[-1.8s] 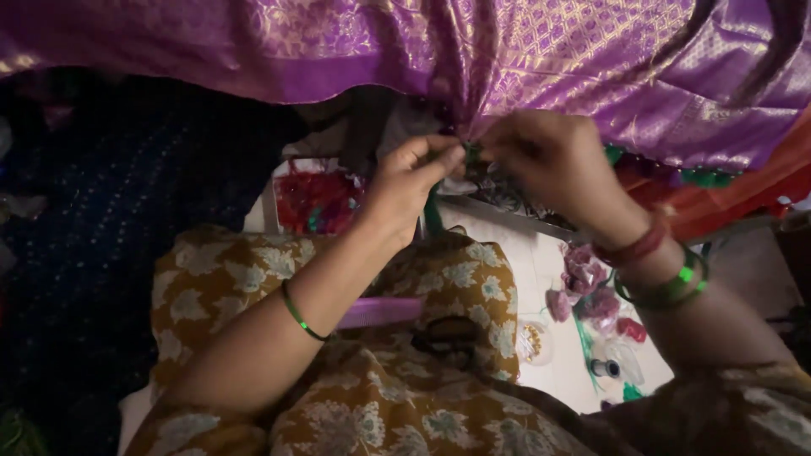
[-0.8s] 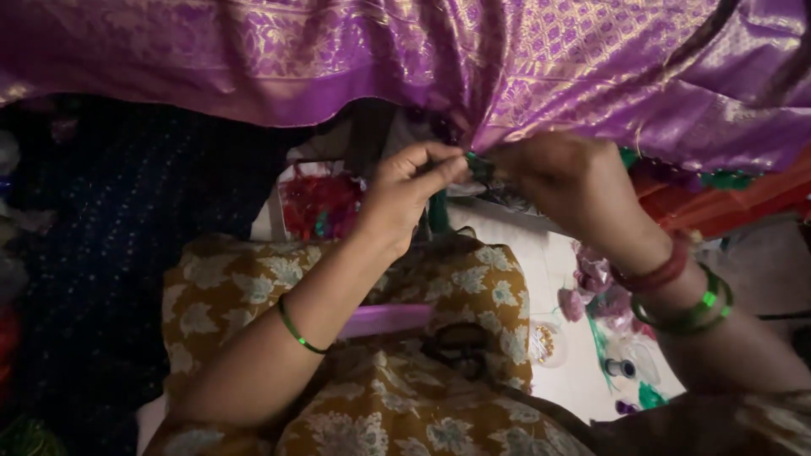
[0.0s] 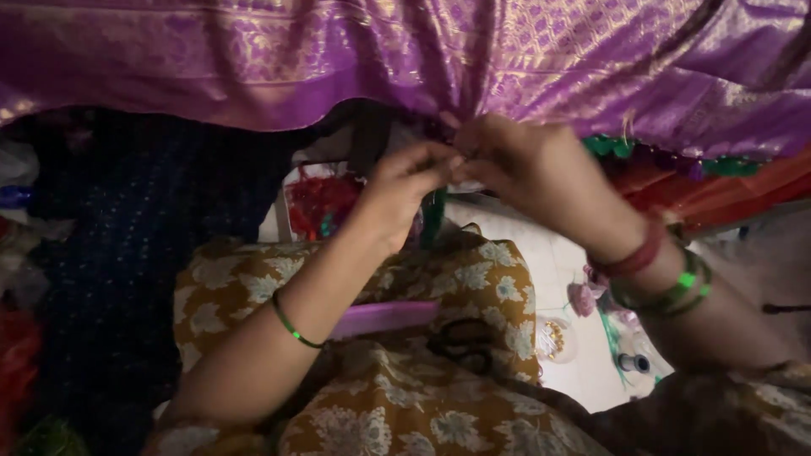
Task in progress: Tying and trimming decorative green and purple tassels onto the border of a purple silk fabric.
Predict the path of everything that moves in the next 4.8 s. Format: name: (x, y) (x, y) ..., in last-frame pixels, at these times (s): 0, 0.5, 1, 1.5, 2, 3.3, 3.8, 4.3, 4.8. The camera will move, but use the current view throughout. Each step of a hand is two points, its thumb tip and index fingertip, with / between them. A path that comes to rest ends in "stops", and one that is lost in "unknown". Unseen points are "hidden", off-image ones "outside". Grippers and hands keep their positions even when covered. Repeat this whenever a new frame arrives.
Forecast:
green tassel thread bundle: (435, 206) (432, 159) (446, 193) (472, 170) (477, 186) (457, 209) (462, 200) (462, 200) (481, 201)
thin gold thread: hidden hidden hidden hidden (471, 149) hidden hidden (483, 165) (499, 153)
left hand: (454, 166)/(456, 162) (453, 158)/(448, 147) (466, 159)/(463, 150) (474, 178)/(465, 165) (461, 156)/(455, 150) (461, 159)/(457, 158) (473, 172)/(473, 169) (485, 202)/(483, 187) (469, 155)/(477, 143)
right hand: (472, 157)/(470, 145) (466, 141)/(452, 127) (504, 132)/(504, 128) (496, 150)/(491, 159) (490, 152)/(490, 158) (486, 164)/(476, 144) (497, 168)/(500, 160) (492, 182)/(493, 185) (512, 165)/(518, 163)

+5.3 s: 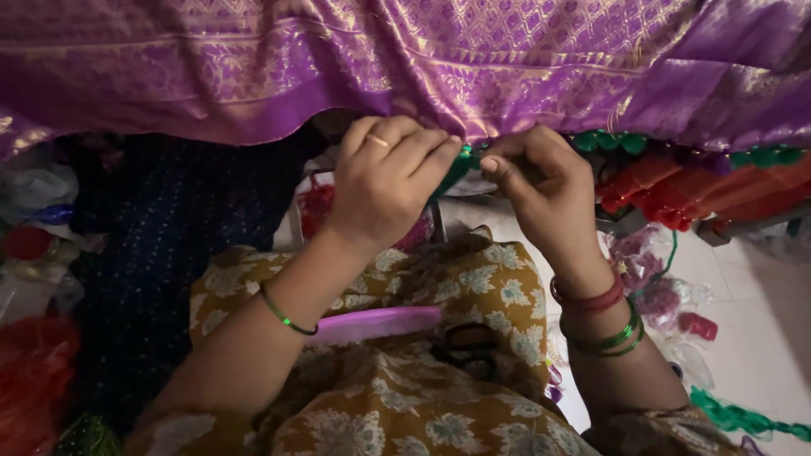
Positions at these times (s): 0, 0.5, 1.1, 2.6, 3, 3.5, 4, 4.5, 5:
black-handled scissors: (461, 348) (461, 348) (461, 348) (461, 348) (461, 348) (461, 348) (480, 355) (523, 260) (543, 258)
green tassel thread bundle: (449, 180) (448, 195) (432, 185) (472, 191) (472, 191) (439, 185) (423, 185) (424, 176) (424, 170)
thin gold thread: (471, 151) (460, 148) hidden (490, 150) (478, 140) (450, 150) (443, 131) (427, 146) hidden
left hand: (449, 152)/(453, 135) (444, 150)/(437, 148) (442, 135)/(436, 138) (478, 152)/(471, 148) (451, 124)/(458, 119) (442, 178)/(442, 174) (431, 133)/(425, 136) (414, 153)/(408, 156) (413, 128)/(398, 117)
right hand: (487, 164)/(495, 162) (487, 166)/(476, 155) (485, 169)/(471, 148) (499, 157)/(500, 145) (510, 145)/(526, 145) (452, 249)/(448, 241) (526, 392)/(520, 365) (563, 344)/(567, 337) (563, 313)/(583, 309)

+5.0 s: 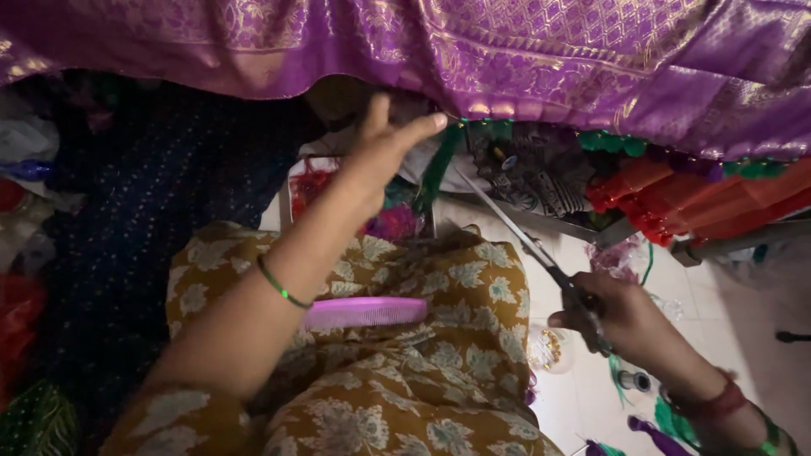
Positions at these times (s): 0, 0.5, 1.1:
black-handled scissors: (547, 263) (568, 214) (520, 179)
left hand: (435, 123)/(418, 110) (461, 143)/(468, 148) (448, 157)/(447, 161)
right hand: (557, 320)/(576, 318) (595, 298)/(618, 266) (543, 244)/(572, 216)

